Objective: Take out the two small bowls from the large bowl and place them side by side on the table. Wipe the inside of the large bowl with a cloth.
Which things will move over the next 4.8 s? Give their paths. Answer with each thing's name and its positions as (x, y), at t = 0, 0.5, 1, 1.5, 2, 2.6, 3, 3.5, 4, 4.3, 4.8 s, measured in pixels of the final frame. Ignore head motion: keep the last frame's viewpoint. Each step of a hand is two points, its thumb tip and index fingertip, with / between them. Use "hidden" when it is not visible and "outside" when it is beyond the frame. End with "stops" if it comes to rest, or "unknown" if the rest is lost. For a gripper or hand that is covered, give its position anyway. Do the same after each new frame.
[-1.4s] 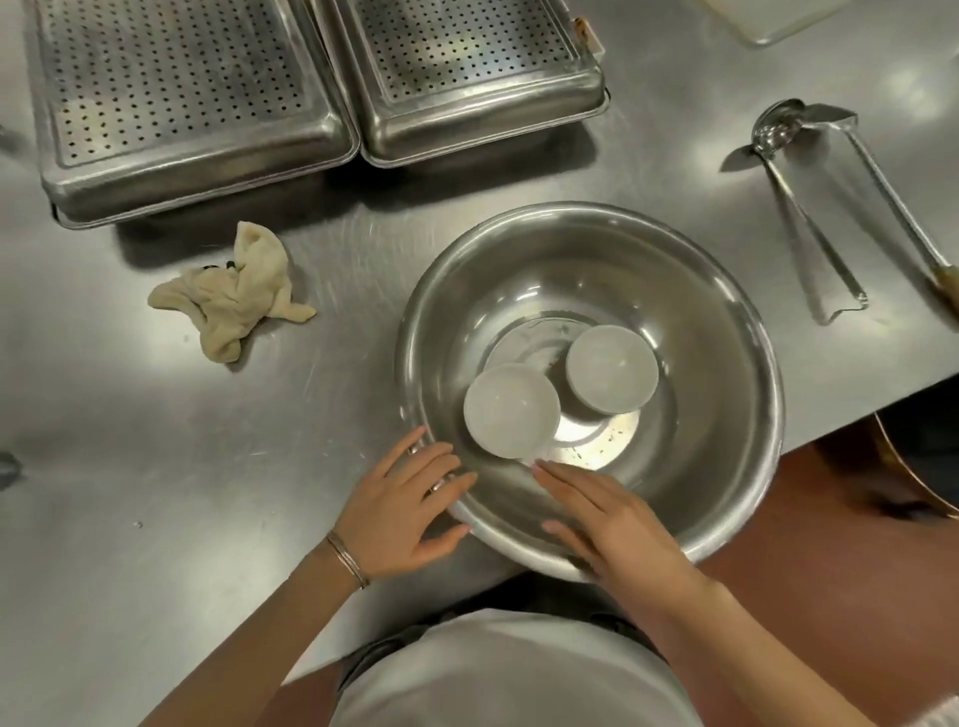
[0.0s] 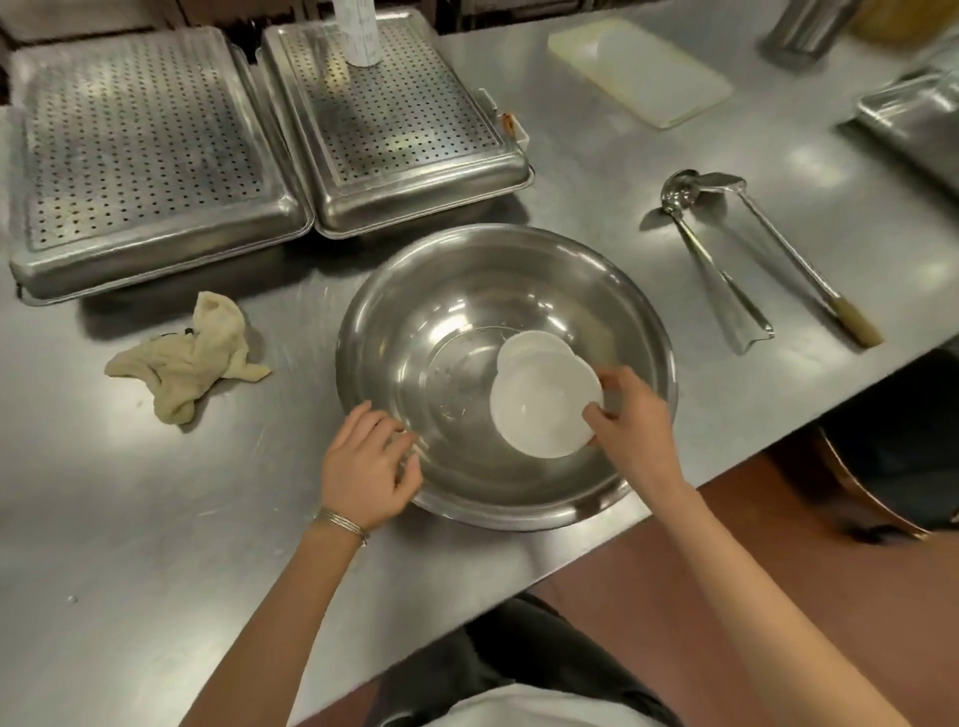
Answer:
small white bowl: (545, 405) (695, 316) (672, 274) (651, 284) (662, 278) stops
small white bowl: (532, 349) (532, 349) (532, 349) (532, 349) (532, 349) (610, 310) (801, 236) (731, 308) (694, 337) stops
left hand: (409, 446)/(406, 445) (664, 433)/(632, 393) (667, 396)/(657, 337) (674, 383)/(651, 334) (617, 461)/(584, 441) (609, 472)/(582, 469) (690, 429)/(659, 389) (676, 405)/(655, 364) (671, 395)/(654, 354) (656, 424)/(619, 425) (488, 504)/(472, 471)
right hand: (589, 404)/(589, 373) (736, 325)/(735, 300) (702, 281)/(699, 265) (676, 287)/(679, 274) (564, 322)/(553, 287) (588, 338)/(566, 304) (742, 292)/(735, 250) (725, 330)/(712, 297) (707, 347)/(694, 313) (708, 299)/(698, 270) (537, 417)/(514, 392)

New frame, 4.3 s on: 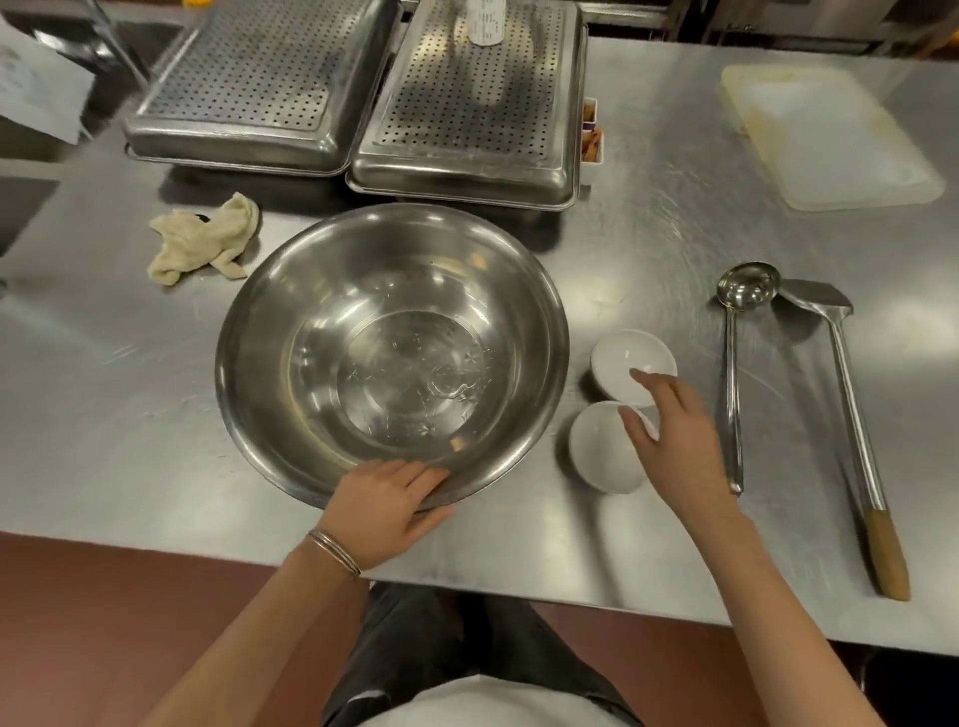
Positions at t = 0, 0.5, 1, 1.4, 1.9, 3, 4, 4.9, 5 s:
beige cloth: (204, 241) (204, 241) (204, 241) (204, 241) (198, 237) (188, 376) (354, 400) (398, 386) (383, 397)
large steel bowl: (393, 357) (393, 357) (393, 357) (393, 357) (393, 357) (393, 357) (393, 357) (413, 360) (416, 366)
left hand: (453, 497)/(442, 479) (253, 466)/(275, 433) (137, 443)/(161, 406) (125, 376)/(142, 348) (147, 381)/(156, 342) (100, 392)/(135, 371) (250, 428)/(271, 404) (286, 370)/(260, 305) (279, 370)/(264, 302)
right hand: (626, 410)/(635, 371) (331, 416)/(340, 384) (168, 388)/(187, 356) (157, 317)/(162, 282) (171, 267)/(191, 237) (168, 414)/(184, 386) (334, 419)/(355, 392) (359, 372)/(382, 352) (359, 397)/(354, 372)

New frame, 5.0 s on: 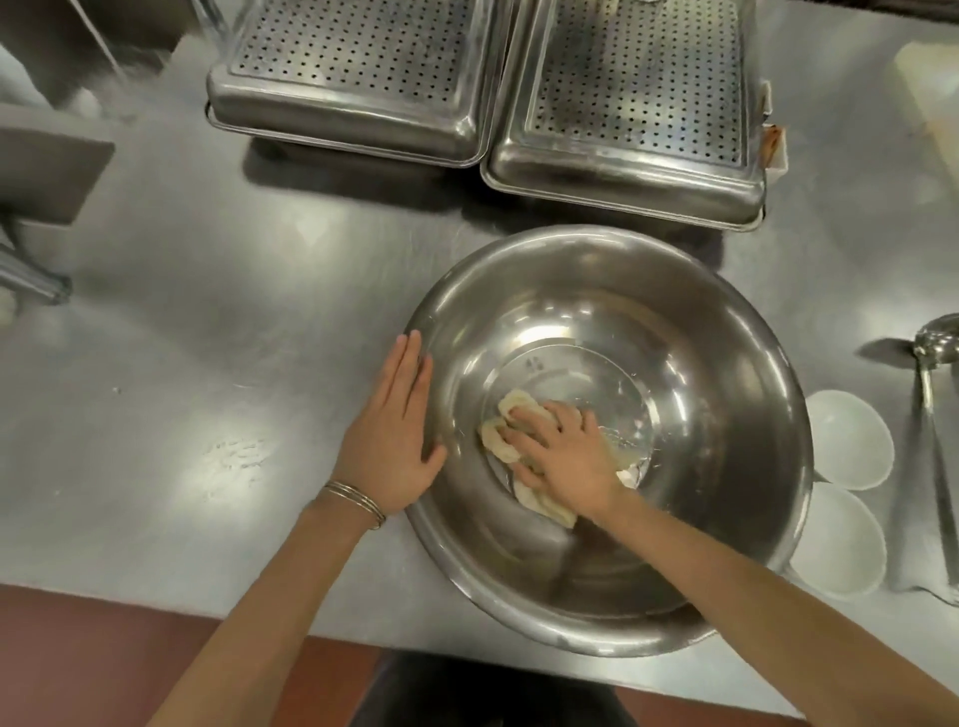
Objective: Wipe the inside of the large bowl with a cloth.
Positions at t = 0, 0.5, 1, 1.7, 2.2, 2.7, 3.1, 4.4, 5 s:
beige cloth: (539, 456) (538, 438) (536, 447) (492, 335) (477, 319) (522, 360) (479, 470) (548, 451) (526, 444)
large steel bowl: (607, 439) (609, 450) (614, 445) (609, 438) (611, 435) (609, 439) (603, 452) (598, 463) (596, 458)
left hand: (444, 437)/(427, 352) (438, 404)/(444, 324) (437, 450)/(391, 373) (430, 439)/(392, 363) (431, 429)/(399, 351) (436, 420)/(386, 350) (410, 396)/(396, 325) (410, 412)/(390, 347) (429, 381)/(400, 316)
right hand: (515, 458)/(506, 424) (525, 441)/(514, 415) (520, 444)/(506, 411) (494, 312)/(489, 284) (479, 303)/(470, 269) (517, 342)/(525, 315) (482, 494)/(458, 473) (551, 443)/(539, 414) (527, 431)/(527, 408)

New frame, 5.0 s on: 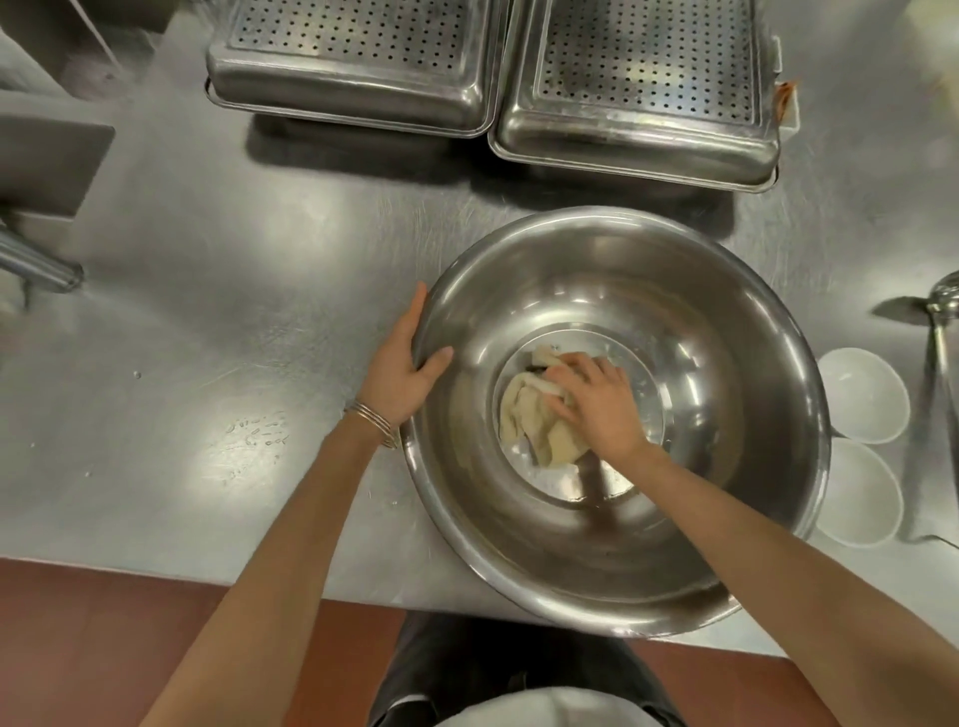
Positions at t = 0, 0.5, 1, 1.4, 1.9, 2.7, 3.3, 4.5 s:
beige cloth: (545, 411) (510, 429) (510, 394) (533, 312) (489, 380) (464, 426) (542, 395) (613, 526)
large steel bowl: (616, 421) (617, 427) (621, 463) (617, 451) (620, 396) (616, 387) (618, 395) (608, 408)
left hand: (451, 348)/(420, 284) (435, 426)/(396, 352) (426, 461)/(393, 383) (440, 410)/(399, 344) (450, 377)/(408, 322) (422, 349)/(403, 309) (469, 429)/(453, 358) (463, 465)/(451, 466)
right hand: (546, 398)/(546, 374) (510, 462)/(496, 417) (500, 403)/(504, 372) (534, 308)/(532, 280) (477, 360)/(473, 338) (442, 417)/(443, 394) (530, 390)/(540, 367) (603, 527)/(587, 504)

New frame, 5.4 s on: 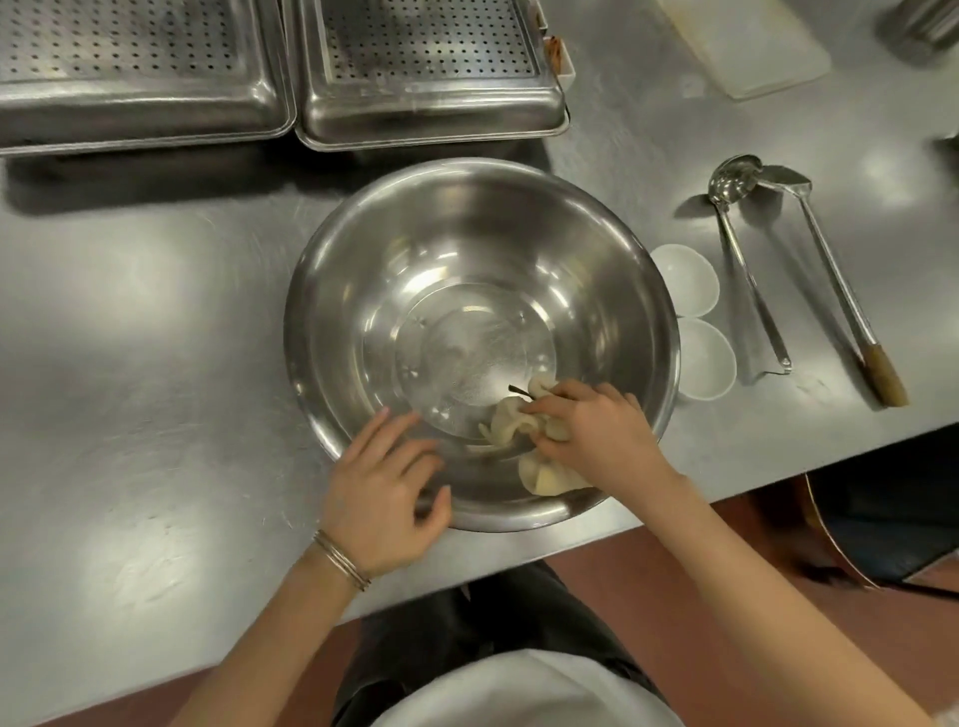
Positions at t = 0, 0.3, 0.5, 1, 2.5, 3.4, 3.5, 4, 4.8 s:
beige cloth: (536, 436) (611, 419) (610, 421) (501, 414) (428, 314) (516, 504) (551, 483) (506, 487) (567, 395)
large steel bowl: (482, 343) (476, 338) (477, 334) (492, 311) (524, 365) (510, 369) (512, 370) (520, 368) (529, 372)
left hand: (448, 482)/(437, 465) (485, 513)/(438, 494) (459, 509)/(433, 480) (396, 415)/(380, 373) (326, 350)/(307, 285) (410, 465)/(413, 470) (408, 462)/(401, 484) (383, 431)/(376, 459) (405, 463)/(402, 485)
right hand: (529, 431)/(519, 401) (606, 427)/(602, 401) (601, 422)/(599, 400) (489, 403)/(477, 383) (428, 301)/(430, 294) (491, 503)/(483, 498) (542, 480)/(543, 478) (496, 489)/(484, 478) (565, 406)/(556, 377)

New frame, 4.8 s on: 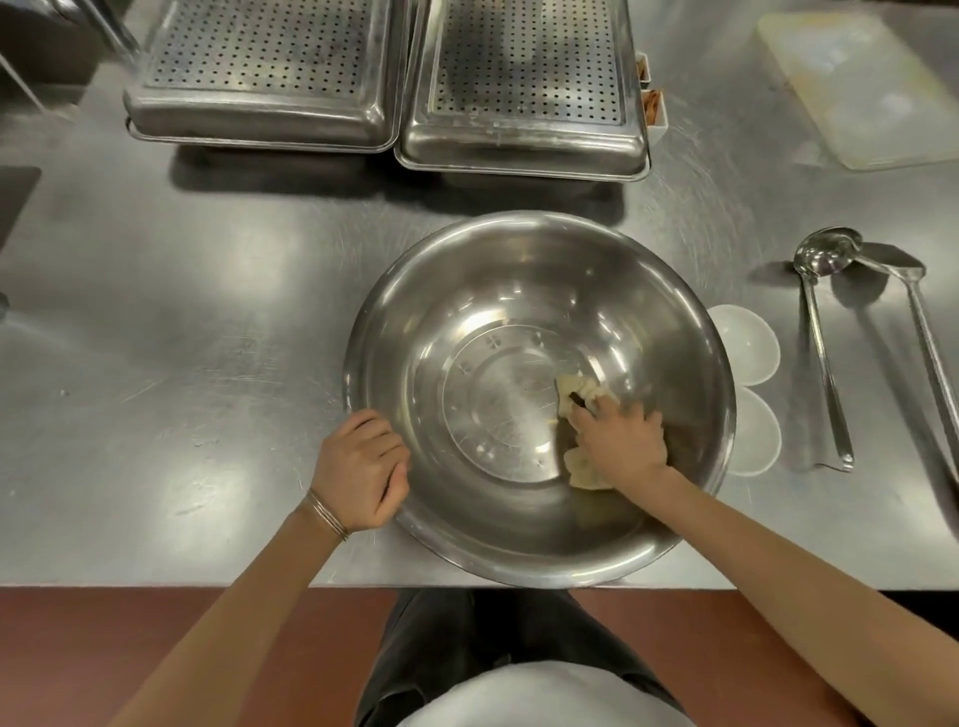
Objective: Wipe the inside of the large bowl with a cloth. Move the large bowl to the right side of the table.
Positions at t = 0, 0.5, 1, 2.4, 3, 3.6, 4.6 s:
beige cloth: (587, 435) (505, 467) (226, 489) (329, 507) (329, 507) (329, 507) hidden
large steel bowl: (539, 397) (538, 399) (538, 399) (533, 402) (536, 406) (647, 426) outside
left hand: (401, 451)/(396, 472) (364, 466)/(385, 434) (179, 500)/(205, 457) (418, 368)/(373, 290) (376, 358)/(363, 296) (471, 320)/(491, 241) (881, 343)/(896, 269)
right hand: (580, 444)/(579, 414) (491, 444)/(482, 420) (204, 487)/(222, 446) (638, 411)/(705, 362) (698, 431)/(741, 375) (872, 508)/(949, 466) outside

